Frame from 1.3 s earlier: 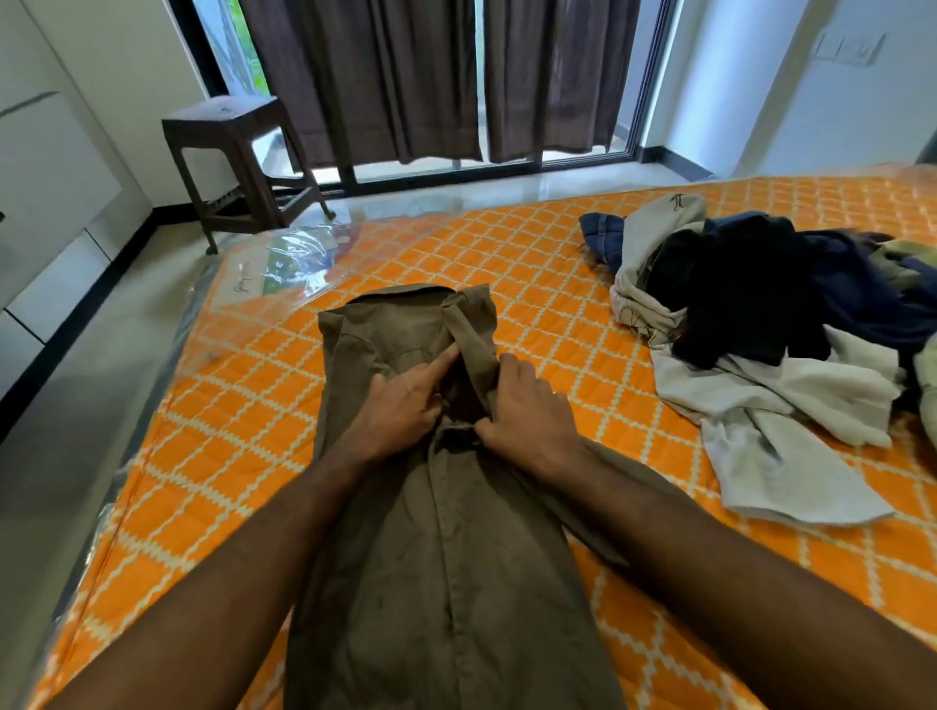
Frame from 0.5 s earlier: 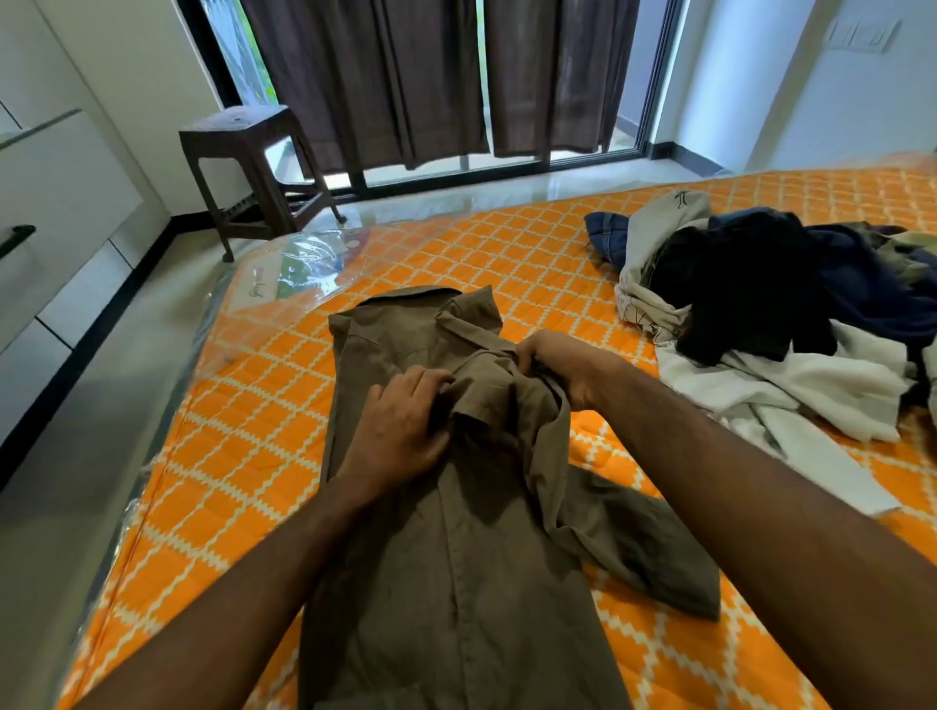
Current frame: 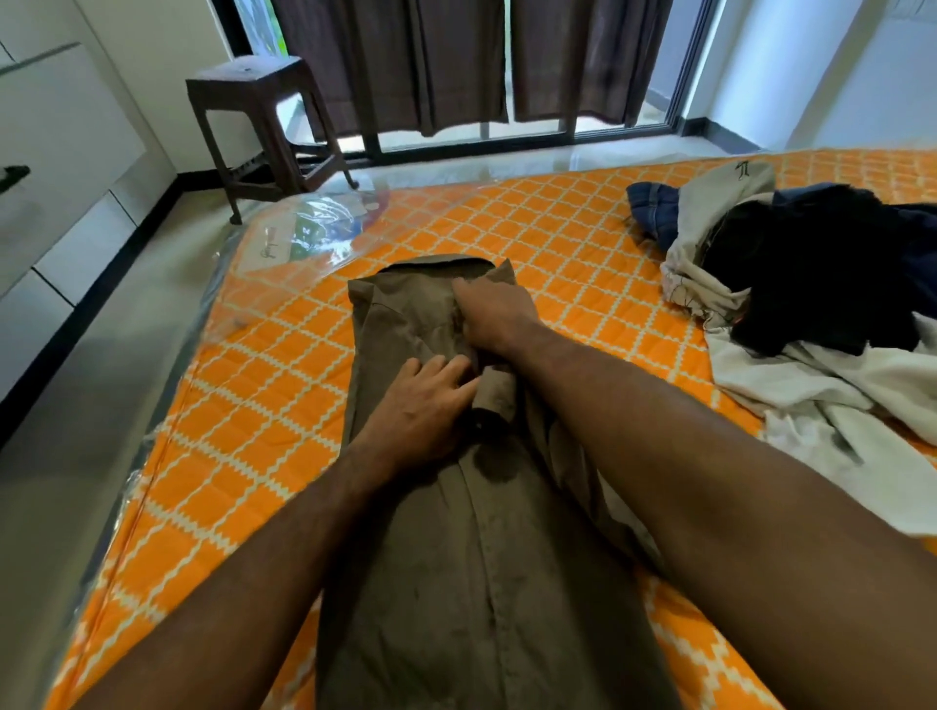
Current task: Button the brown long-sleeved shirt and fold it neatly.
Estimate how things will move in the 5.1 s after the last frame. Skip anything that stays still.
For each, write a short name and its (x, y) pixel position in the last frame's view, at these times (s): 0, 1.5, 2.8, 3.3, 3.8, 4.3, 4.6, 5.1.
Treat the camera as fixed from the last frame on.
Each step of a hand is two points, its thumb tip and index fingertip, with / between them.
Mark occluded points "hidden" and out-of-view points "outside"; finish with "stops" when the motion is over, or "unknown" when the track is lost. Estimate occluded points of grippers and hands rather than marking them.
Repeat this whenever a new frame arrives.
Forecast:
brown long-sleeved shirt: (468, 498) (481, 519) (483, 579) (486, 601) (494, 614) (482, 579) (476, 591) (473, 582)
left hand: (478, 423)/(478, 383) (468, 404)/(485, 416) (486, 602)/(483, 610) outside outside/(522, 703) outside/(544, 699) outside/(513, 671) outside
right hand: (465, 314)/(464, 288) (502, 465)/(544, 423) (586, 707)/(580, 657) outside (641, 709)/outside (604, 667)/(628, 648) outside/(551, 628) outside

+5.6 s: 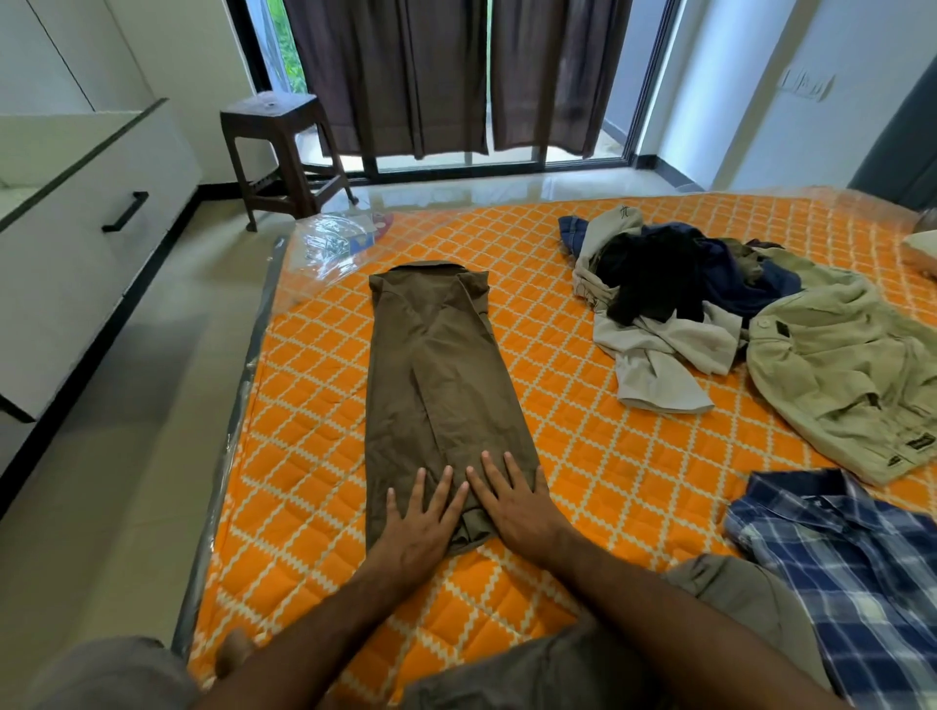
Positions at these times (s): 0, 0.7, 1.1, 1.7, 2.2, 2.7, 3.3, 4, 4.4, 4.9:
brown long-sleeved shirt: (442, 403) (443, 473) (448, 448) (443, 434) (446, 436) (454, 446) (457, 437) (444, 445) (448, 436) (448, 435)
left hand: (446, 533)/(454, 482) (419, 617)/(434, 630) (412, 479)/(448, 474) (414, 440)/(417, 408) (436, 492)/(429, 443) (472, 433)/(476, 405) (476, 433)/(481, 403) (431, 383)/(415, 353) (438, 442)/(436, 391) (420, 546)/(422, 510)
right hand: (491, 508)/(475, 467) (533, 591)/(527, 597) (513, 453)/(498, 449) (480, 431)/(476, 409) (454, 492)/(469, 440) (477, 369)/(483, 341) (484, 338)/(478, 325) (433, 384)/(460, 352) (460, 439)/(462, 395) (478, 528)/(449, 472)

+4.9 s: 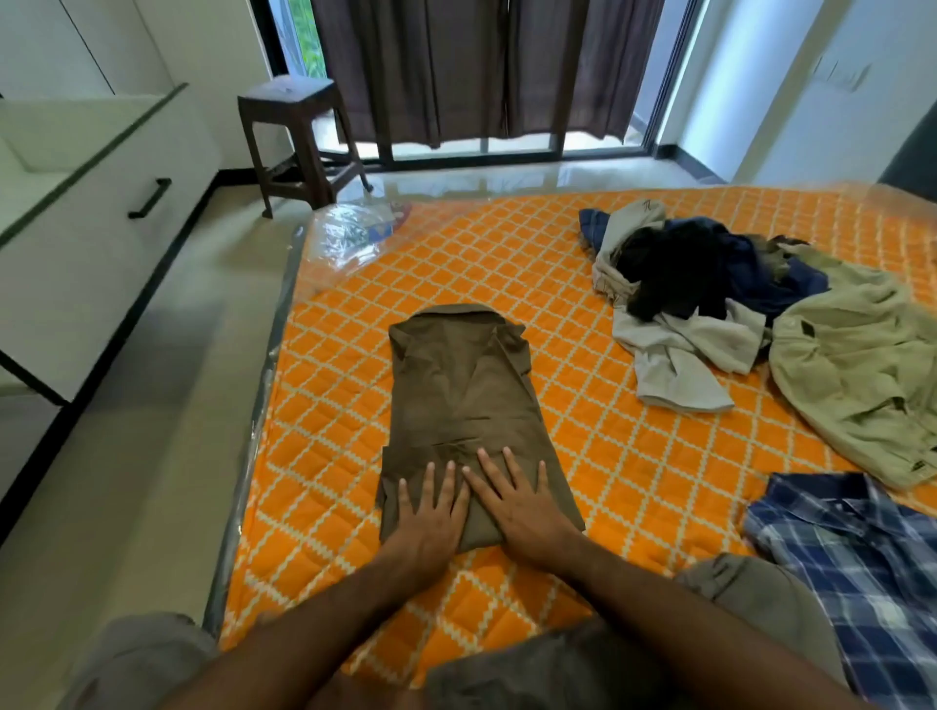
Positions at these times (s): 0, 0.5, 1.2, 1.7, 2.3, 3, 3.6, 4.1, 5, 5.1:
brown long-sleeved shirt: (468, 427) (477, 464) (459, 429) (466, 431) (379, 365) (443, 450) (592, 425) outside outside outside
left hand: (440, 535)/(442, 500) (420, 537)/(440, 539) (414, 386)/(404, 368) (425, 421)/(422, 420) (461, 340)/(454, 328) (393, 427)/(369, 441) (520, 387)/(535, 395) (878, 530)/(850, 517) (902, 665)/(854, 542) (898, 667)/(851, 542)
right hand: (497, 520)/(470, 465) (542, 519)/(497, 506) (482, 388)/(481, 362) (445, 450)/(470, 400) (440, 369)/(414, 371) (488, 427)/(516, 426) (646, 388)/(642, 379) outside (921, 553)/outside (919, 554)/outside

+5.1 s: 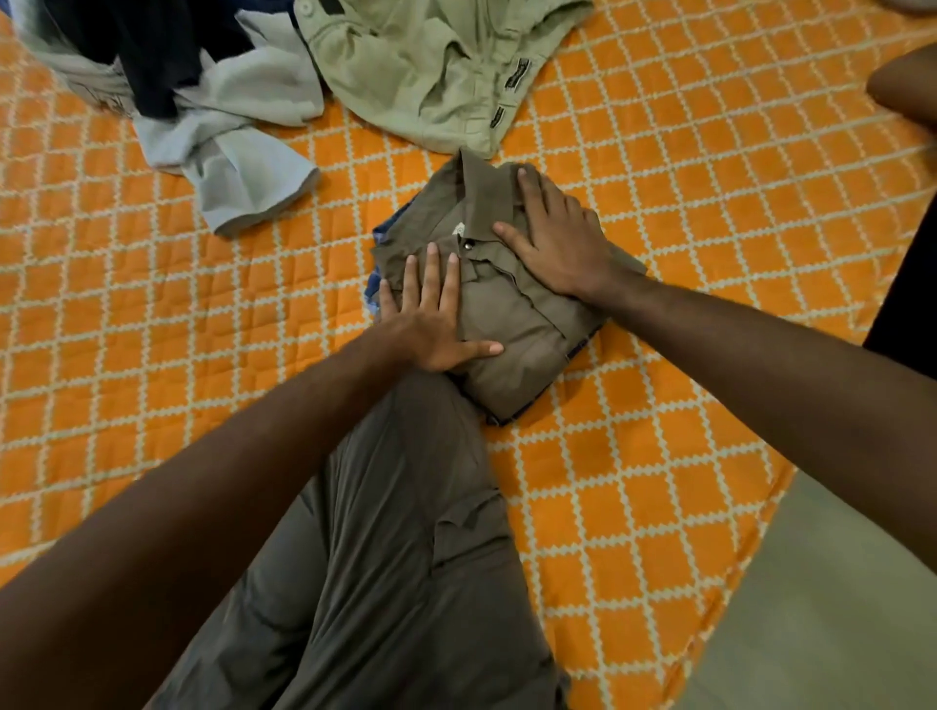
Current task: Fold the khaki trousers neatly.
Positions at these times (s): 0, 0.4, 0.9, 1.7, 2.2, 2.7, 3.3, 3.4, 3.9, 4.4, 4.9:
brown long-sleeved shirt: (498, 287) (449, 270) (449, 270) (449, 270) (449, 270) (449, 270) (449, 270) (449, 270) (449, 270) (449, 270) hidden
khaki cargo trousers: (436, 61) (436, 61) (461, 15) outside hidden hidden outside outside outside (17, 530) outside
left hand: (507, 345)/(453, 254) (351, 221)/(339, 188) (275, 235)/(247, 193) outside unknown
right hand: (498, 225)/(528, 174) (445, 148)/(468, 125) (381, 130)/(389, 103) unknown

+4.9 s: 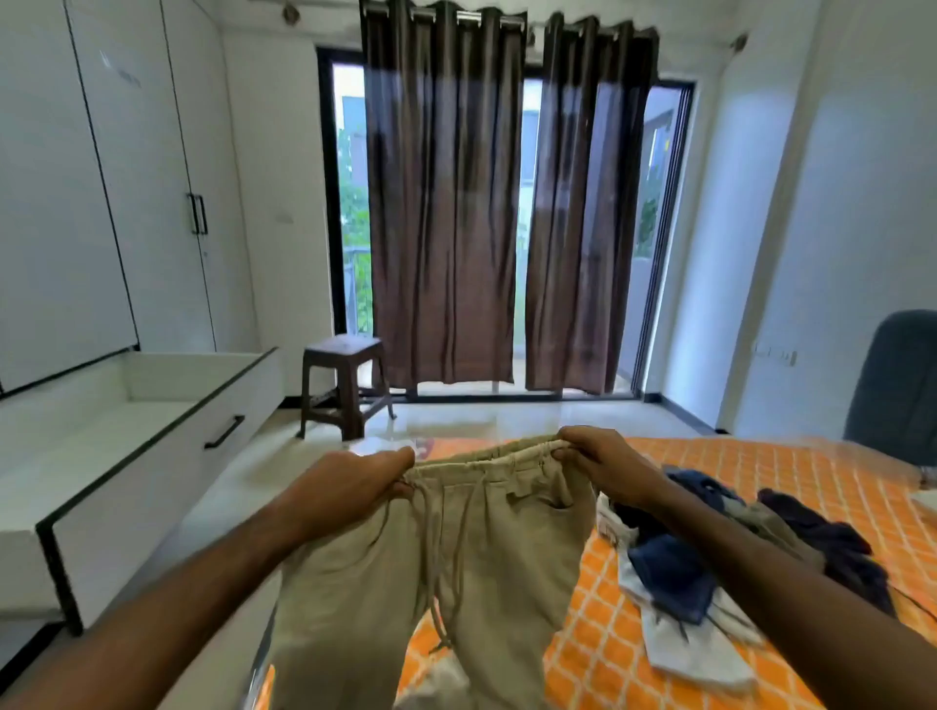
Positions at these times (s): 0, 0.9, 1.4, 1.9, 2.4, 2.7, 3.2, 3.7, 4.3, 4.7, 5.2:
khaki cargo trousers: (447, 571) (512, 338) (531, 289) (534, 263) (535, 59) outside (467, 515) (449, 600) (454, 637) (464, 686) (475, 699)
left hand: (413, 485)/(402, 470) (326, 86)/(326, 98) (487, 9)/outside outside outside outside (461, 357)/(453, 367) (425, 514)/(437, 495) (442, 658)/(409, 625) outside outside
right hand: (555, 445)/(562, 456) (732, 122)/(694, 134) (645, 40)/(648, 47) (579, 12)/(558, 15) outside outside (524, 361)/(514, 359) (503, 499)/(495, 487) (468, 650)/(483, 613) outside outside

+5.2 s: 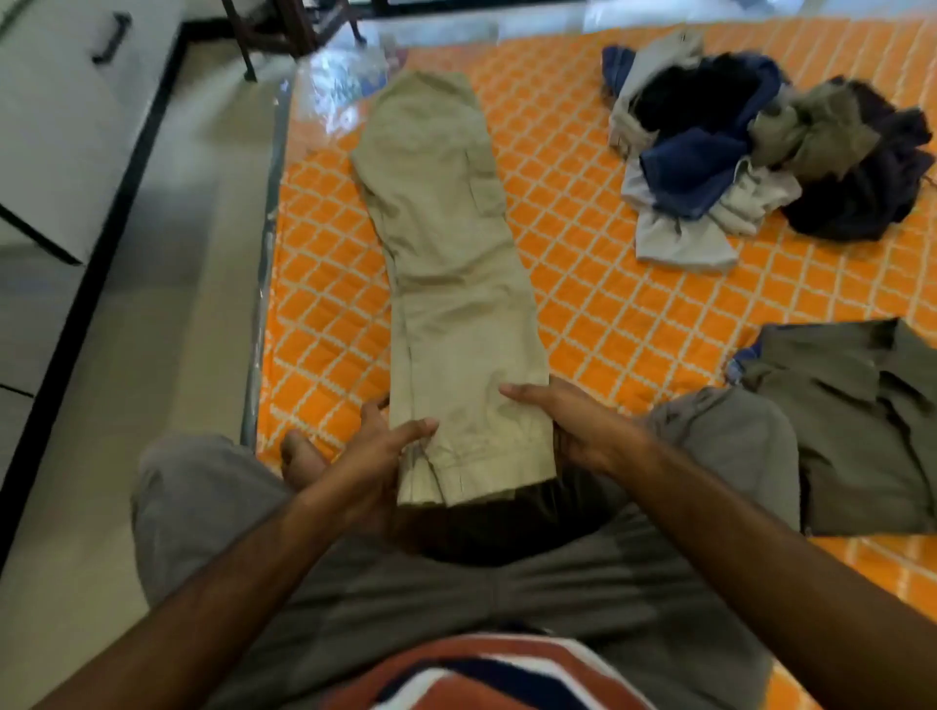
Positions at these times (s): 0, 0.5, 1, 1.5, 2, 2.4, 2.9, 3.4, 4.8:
khaki cargo trousers: (457, 285) (452, 290) (453, 299) (454, 294) (442, 270) (437, 231) (434, 232) (442, 231) (442, 290)
left hand: (431, 423)/(404, 397) (449, 456)/(452, 472) (432, 478)/(425, 475) (419, 499)/(440, 444) (432, 451)/(435, 429) (431, 315)/(419, 301) (406, 322)/(391, 298) (440, 372)/(446, 318) (408, 362)/(418, 366)
right hand: (499, 385)/(493, 378) (507, 423)/(495, 419) (500, 452)/(530, 430) (529, 490)/(503, 435) (514, 437)/(497, 427) (469, 262)/(476, 281) (473, 276)/(489, 261) (488, 380)/(472, 329) (460, 260)/(446, 257)

